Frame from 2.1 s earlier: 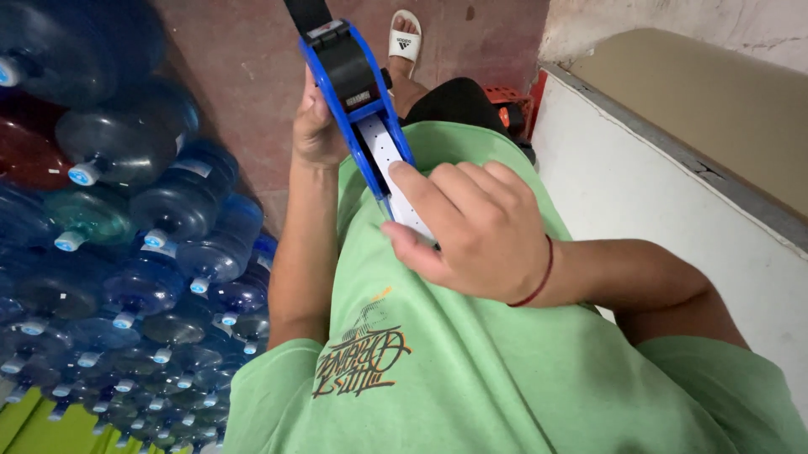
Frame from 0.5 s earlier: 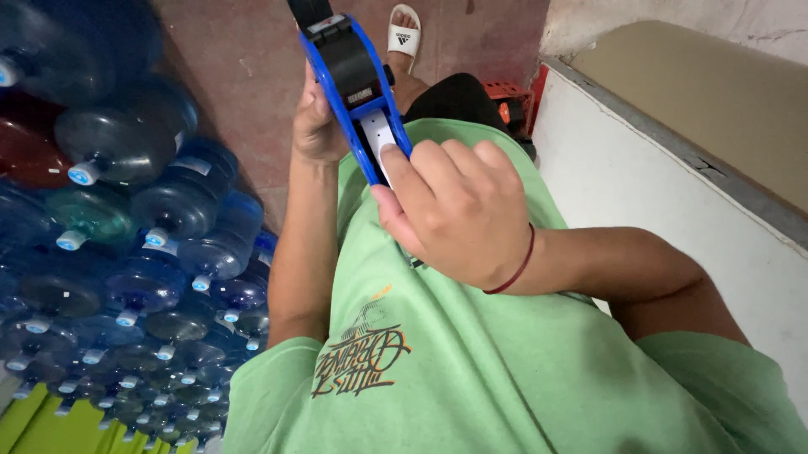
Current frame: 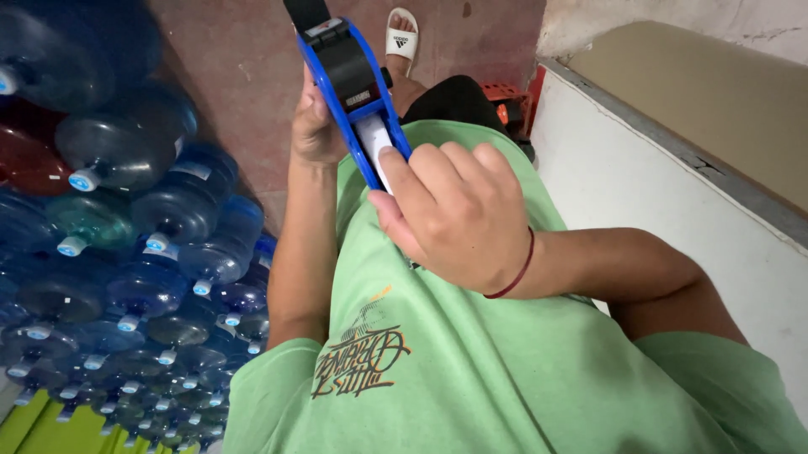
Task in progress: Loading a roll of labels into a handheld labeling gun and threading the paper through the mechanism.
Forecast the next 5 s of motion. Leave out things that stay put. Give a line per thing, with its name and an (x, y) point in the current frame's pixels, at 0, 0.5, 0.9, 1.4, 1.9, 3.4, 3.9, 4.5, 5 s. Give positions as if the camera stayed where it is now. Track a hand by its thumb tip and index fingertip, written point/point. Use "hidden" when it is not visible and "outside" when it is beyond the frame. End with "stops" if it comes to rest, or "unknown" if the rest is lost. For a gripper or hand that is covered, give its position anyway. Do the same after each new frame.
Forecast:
blue labeling gun: (361, 111) (361, 109) (374, 110) (371, 104) (371, 103) (365, 101) stops
white label roll: (380, 149) (381, 154) (416, 189) (406, 184) (399, 171) (383, 139) (383, 131) (381, 131) (382, 137)
left hand: (325, 106)/(325, 38) (325, 104)/(323, 34) (328, 94)/(329, 44) (328, 98)/(331, 38) (329, 98)/(333, 41) (324, 90)/(333, 35) (329, 94)/(335, 35) (330, 88)/(339, 35) (328, 85)/(336, 29)
right hand: (373, 184)/(390, 153) (374, 194)/(400, 178) (415, 218)/(424, 146) (406, 204)/(407, 173) (409, 187)/(402, 160) (393, 171)/(394, 150) (385, 174)/(397, 156) (391, 177)/(395, 160) (398, 178)/(394, 155)

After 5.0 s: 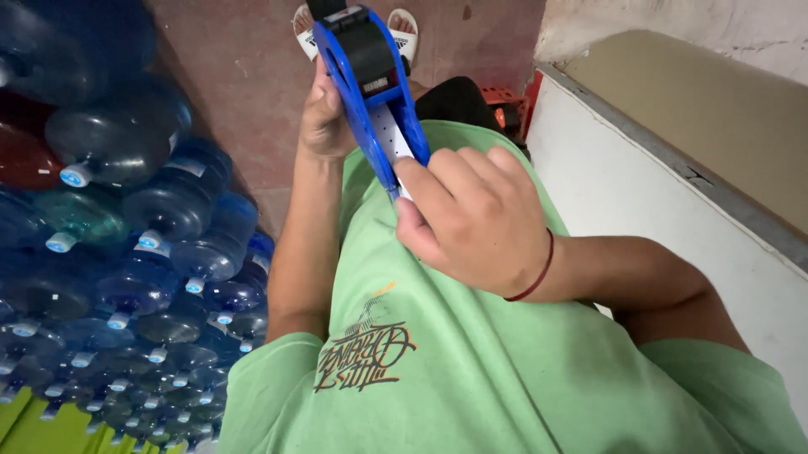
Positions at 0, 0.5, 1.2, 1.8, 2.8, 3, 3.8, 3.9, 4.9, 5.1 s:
blue labeling gun: (372, 102) (366, 94) (336, 73) (163, 59) (313, 85) (319, 110) (370, 98) (366, 98) (356, 93) (351, 92)
white label roll: (395, 151) (380, 131) (390, 178) (232, 113) hidden hidden (228, 136) (230, 133) (227, 93) (188, 85)
left hand: (336, 92)/(344, 36) (328, 83)/(335, 25) (279, 44)/outside (122, 39)/outside (267, 129)/outside (283, 145)/(207, 10) (212, 119)/(237, 131) (207, 124)/(243, 121) (231, 84)/(188, 66) (195, 81)/(173, 53)
right hand: (409, 191)/(406, 169) (396, 166)/(399, 148) (370, 236)/(391, 114) (165, 148)/(202, 13) (341, 68)/outside (322, 82)/outside (387, 116)/(377, 8) (385, 121)/(372, 11) (370, 116)/(351, 4) (365, 113)/(340, 5)

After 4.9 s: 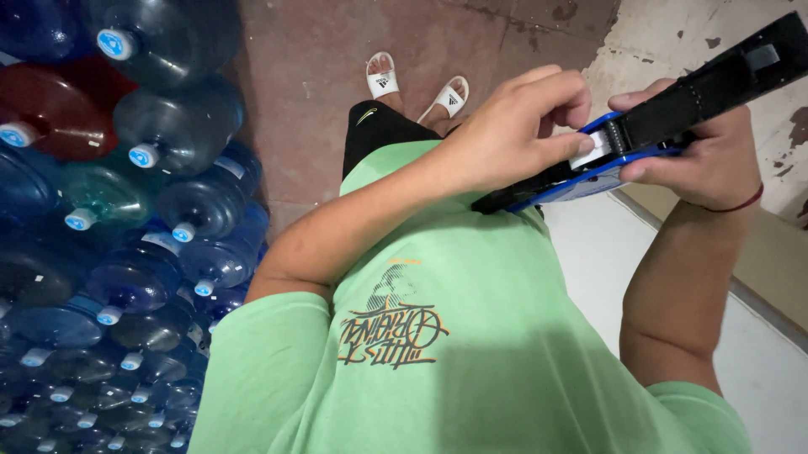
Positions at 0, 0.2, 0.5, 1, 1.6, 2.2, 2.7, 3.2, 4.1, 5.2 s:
blue labeling gun: (603, 159) (604, 158) (603, 158) (603, 157) (601, 161) (597, 154) (609, 134) outside outside outside
white label roll: (590, 150) (594, 143) (591, 144) (597, 148) (602, 150) (594, 144) (603, 118) outside outside outside
left hand: (585, 144)/(570, 128) (598, 142)/(603, 125) (588, 157)/(588, 137) (589, 150)/(605, 137) (591, 152)/(587, 152) (577, 156)/(593, 137) (579, 146)/(604, 109) outside outside outside
right hand: (618, 176)/(620, 105) (619, 174)/(617, 105) (618, 170)/(621, 102) (619, 167)/(625, 102) (617, 172)/(619, 108) (612, 165)/(618, 100) (626, 128)/(631, 68) outside outside outside

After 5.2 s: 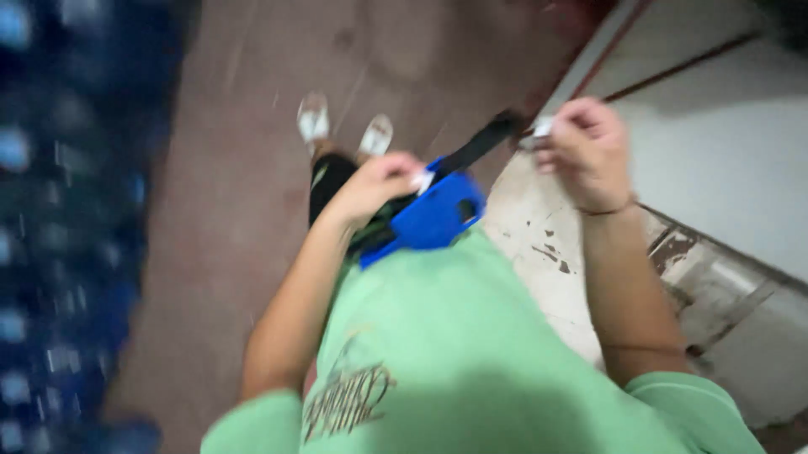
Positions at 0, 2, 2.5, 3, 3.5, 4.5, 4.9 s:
blue labeling gun: (436, 212) (546, 91) (481, 141) (488, 120) (543, 91) (579, 62) (600, 65)
white label roll: (423, 182) (516, 64) (460, 116) (459, 93) (510, 69) (540, 49) (584, 45)
left hand: (424, 181)/(425, 177) (521, 65)/(515, 60) (466, 116)/(460, 107) (461, 97)/(456, 94) (513, 67)/(508, 69) (544, 46)/(538, 52) (590, 40)/(577, 36)

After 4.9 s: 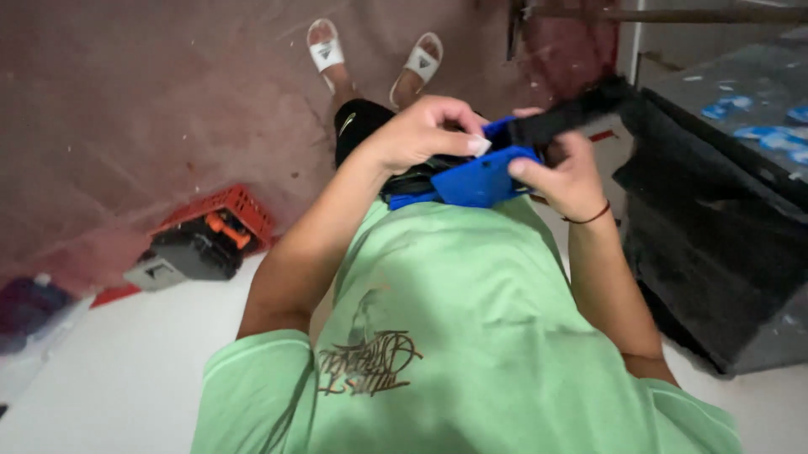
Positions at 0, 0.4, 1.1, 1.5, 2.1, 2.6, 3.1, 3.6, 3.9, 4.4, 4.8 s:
blue labeling gun: (485, 170) (491, 172) (511, 158) (510, 157) (494, 165) (499, 161) (489, 165) (482, 169) (469, 167) (472, 170) (476, 187)
white label roll: (480, 146) (491, 157) (507, 156) (506, 159) (482, 180) (485, 165) (475, 167) (472, 156) (447, 147) hidden hidden
left hand: (485, 146)/(482, 133) (493, 158)/(493, 149) (511, 155)/(505, 147) (519, 156)/(504, 148) (489, 164)/(489, 143) (477, 177)/(469, 159) (465, 176)/(463, 163) (463, 160)/(464, 153) (444, 149)/(445, 138) (460, 163)/(447, 139) (461, 174)/(478, 147)
right hand: (514, 172)/(530, 118) (521, 173)/(526, 119) (539, 169)/(540, 111) (539, 177)/(562, 98) (518, 186)/(536, 107) (518, 188)/(538, 109) (502, 197)/(524, 124) (487, 188)/(508, 113) (466, 180)/(517, 95) (482, 193)/(519, 119) (477, 226)/(507, 158)

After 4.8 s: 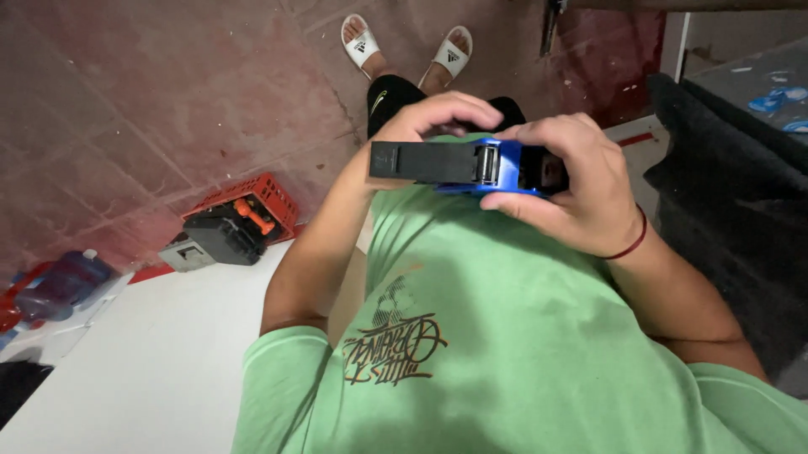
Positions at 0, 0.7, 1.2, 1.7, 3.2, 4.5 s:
blue labeling gun: (486, 168) (481, 171) (482, 171) (492, 165) (505, 146) (500, 150)
left hand: (471, 154)/(491, 127) (467, 176)/(495, 145) (469, 172)/(494, 145) (475, 169)/(503, 142) (486, 159)/(488, 133) (483, 143)/(476, 131)
right hand: (484, 208)/(519, 136) (499, 209)/(502, 172) (515, 209)/(499, 167) (505, 194)/(509, 168) (532, 167)/(526, 147) (542, 165)/(523, 140)

